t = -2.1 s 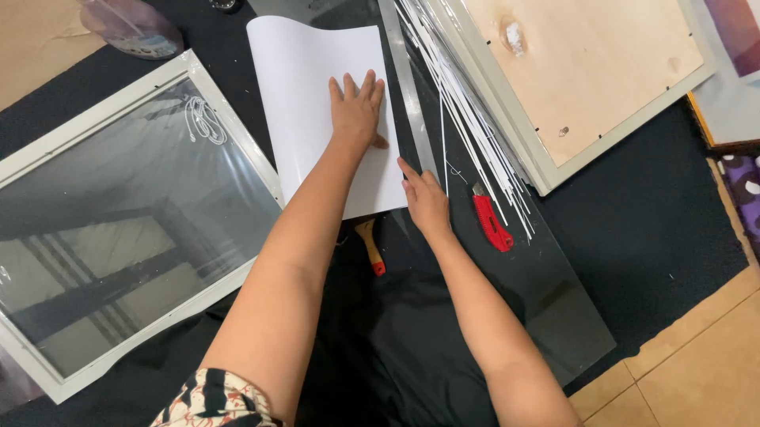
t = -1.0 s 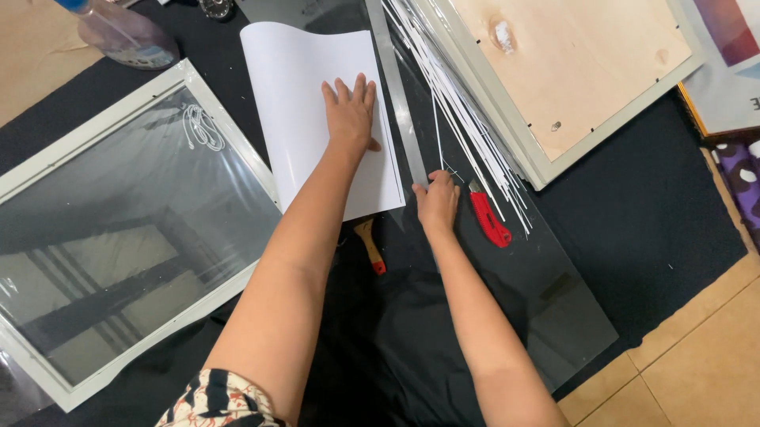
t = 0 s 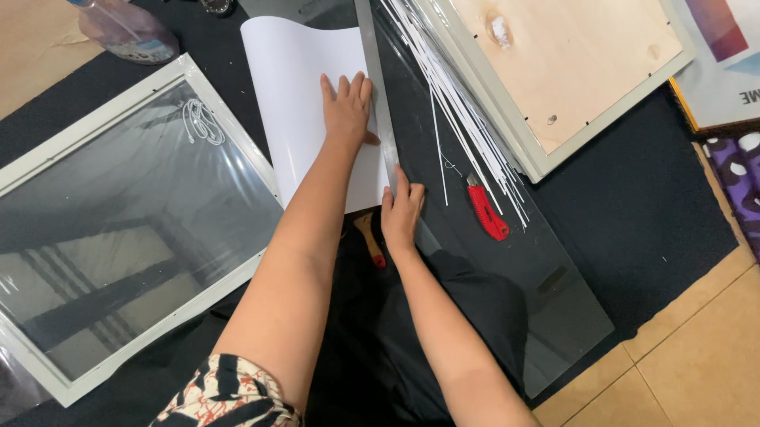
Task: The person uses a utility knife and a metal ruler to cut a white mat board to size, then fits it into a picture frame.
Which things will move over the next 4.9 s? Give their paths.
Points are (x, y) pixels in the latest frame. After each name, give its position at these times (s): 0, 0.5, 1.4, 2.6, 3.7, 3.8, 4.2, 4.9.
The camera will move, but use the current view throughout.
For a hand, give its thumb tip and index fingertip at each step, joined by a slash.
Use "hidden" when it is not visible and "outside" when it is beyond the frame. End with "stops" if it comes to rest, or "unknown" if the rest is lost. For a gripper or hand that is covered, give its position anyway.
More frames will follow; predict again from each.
long metal ruler: (385, 128) (384, 132) (384, 135) (379, 146) stops
right hand: (389, 188)/(399, 166) (391, 191)/(393, 167) (414, 187)/(409, 172) (415, 195)/(410, 183) (393, 223)/(394, 191) (392, 224)/(394, 191) (393, 224)/(393, 191) (392, 224)/(400, 200)

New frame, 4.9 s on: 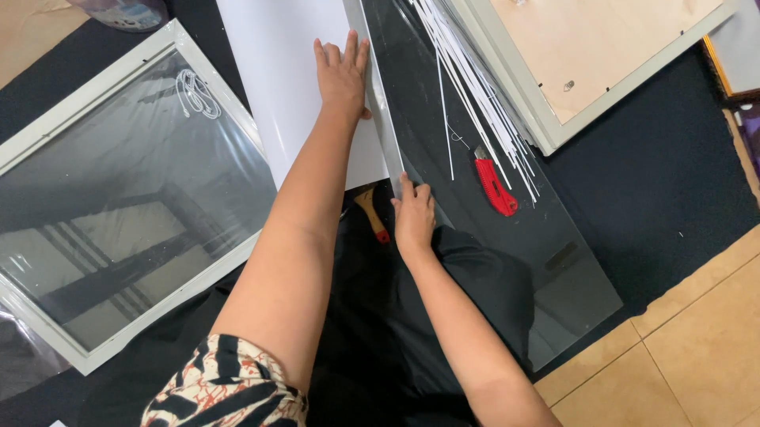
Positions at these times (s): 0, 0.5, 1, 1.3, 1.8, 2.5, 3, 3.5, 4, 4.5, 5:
red utility knife: (495, 184) (495, 184) (495, 184) (495, 184) (495, 184) (495, 184) (495, 184) (494, 184) (441, 114) (386, 8) (376, 12)
left hand: (370, 119)/(366, 41) (371, 119)/(367, 41) (372, 118)/(367, 42) (380, 112)/(367, 40) (378, 112)/(367, 40) (378, 113)/(368, 40) (379, 114)/(369, 41) (380, 113)/(370, 42) (379, 112)/(368, 39) (372, 102)/(370, 40) (365, 95)/(370, 41)
right hand: (396, 200)/(404, 174) (397, 199)/(404, 173) (397, 199)/(404, 173) (397, 199)/(405, 173) (396, 199)/(405, 174) (398, 200)/(406, 173) (398, 200)/(406, 174) (476, 194)/(501, 168) (436, 108)/(433, 105) (385, 15)/(387, 5) (375, 21)/(381, 8)

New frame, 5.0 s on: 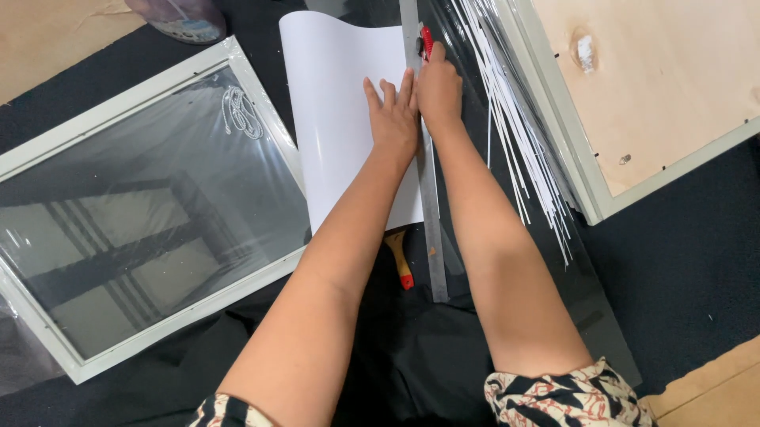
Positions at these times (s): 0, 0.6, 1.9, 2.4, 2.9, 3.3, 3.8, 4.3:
red utility knife: (430, 55) (429, 66) (431, 91) (443, 105) (456, 143) (442, 109) (427, 52) (427, 58)
left hand: (405, 134)/(418, 82) (405, 138)/(418, 79) (414, 139)/(416, 77) (415, 150)/(413, 76) (414, 151)/(413, 76) (413, 145)/(414, 76) (405, 128)/(414, 76) (403, 134)/(415, 75)
right hand: (425, 62)/(433, 50) (422, 77)/(435, 60) (429, 99)/(433, 85) (439, 111)/(439, 101) (459, 113)/(446, 138) (456, 79)/(438, 110) (426, 59)/(435, 38) (427, 66)/(432, 51)

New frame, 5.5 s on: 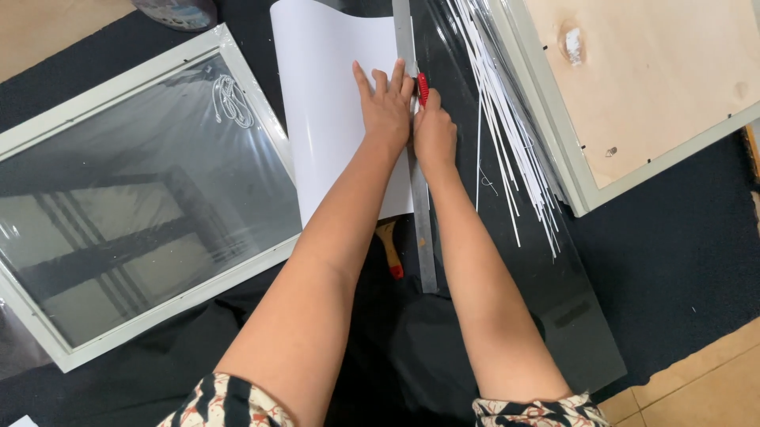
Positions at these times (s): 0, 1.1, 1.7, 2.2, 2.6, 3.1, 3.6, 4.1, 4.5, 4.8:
red utility knife: (424, 100) (427, 135) (431, 163) (434, 181) (432, 177) (432, 178) (432, 178) (434, 198) (436, 223) (437, 235)
left hand: (399, 122)/(407, 77) (409, 145)/(410, 76) (412, 146)/(409, 76) (413, 146)/(411, 77) (412, 138)/(410, 88) (415, 173)/(414, 96) stops
right hand: (423, 110)/(430, 92) (424, 145)/(433, 127) (427, 172)/(437, 154) (430, 191)/(438, 173) (430, 188)/(437, 170) (429, 188)/(436, 170) (429, 190)/(436, 172) (431, 208)/(438, 190) (434, 233)/(441, 216) (434, 244)/(443, 229)

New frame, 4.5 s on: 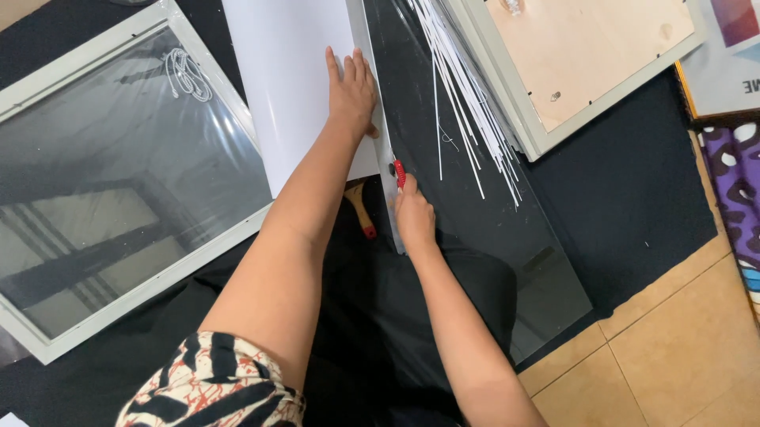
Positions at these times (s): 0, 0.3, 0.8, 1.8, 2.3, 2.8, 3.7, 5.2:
red utility knife: (401, 184) (404, 196) (406, 208) (373, 8) (371, 14) (374, 26) (388, 9) (374, 7)
left hand: (378, 139)/(369, 63) (377, 139)/(369, 62) (377, 139)/(369, 63) (363, 112)/(368, 64) (364, 123)/(371, 66) (364, 122)/(373, 65) (364, 111)/(369, 65) (357, 46)/outside
right hand: (400, 194)/(406, 177) (402, 205)/(409, 190) (405, 220)/(412, 207) (370, 15)/(374, 8) (374, 22)/(376, 13) (380, 34)/(378, 25) (362, 34)/(393, 13) (370, 11)/(376, 16)

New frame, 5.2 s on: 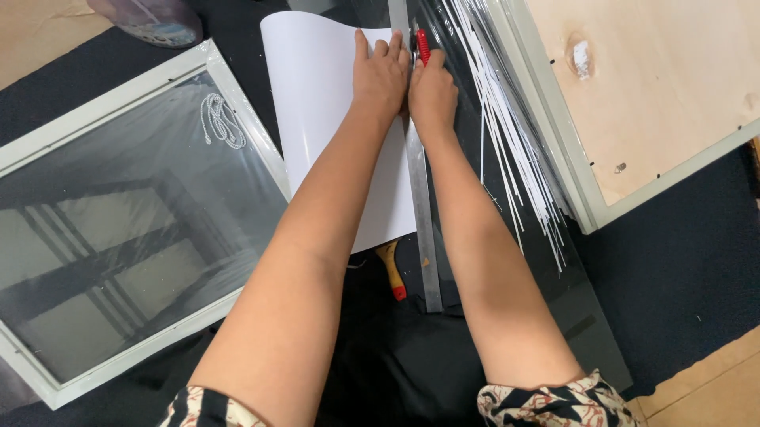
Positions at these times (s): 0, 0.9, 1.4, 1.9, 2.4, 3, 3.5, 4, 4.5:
red utility knife: (424, 57) (421, 66) (427, 79) (447, 68) (446, 111) (428, 124) (440, 126) (431, 121) (428, 104)
left hand: (402, 95)/(405, 46) (404, 111)/(403, 47) (404, 111)/(403, 42) (403, 111)/(403, 42) (397, 101)/(401, 48) (402, 106)/(400, 45) (402, 110)/(403, 61) (396, 104)/(398, 93) (401, 134)/(407, 90)
right hand: (419, 61)/(425, 65) (417, 72)/(422, 75) (422, 85)/(428, 89) (436, 73)/(444, 64) (446, 100)/(441, 97) (429, 120)/(425, 113) (434, 132)/(440, 126) (425, 126)/(432, 120) (423, 109)/(428, 104)

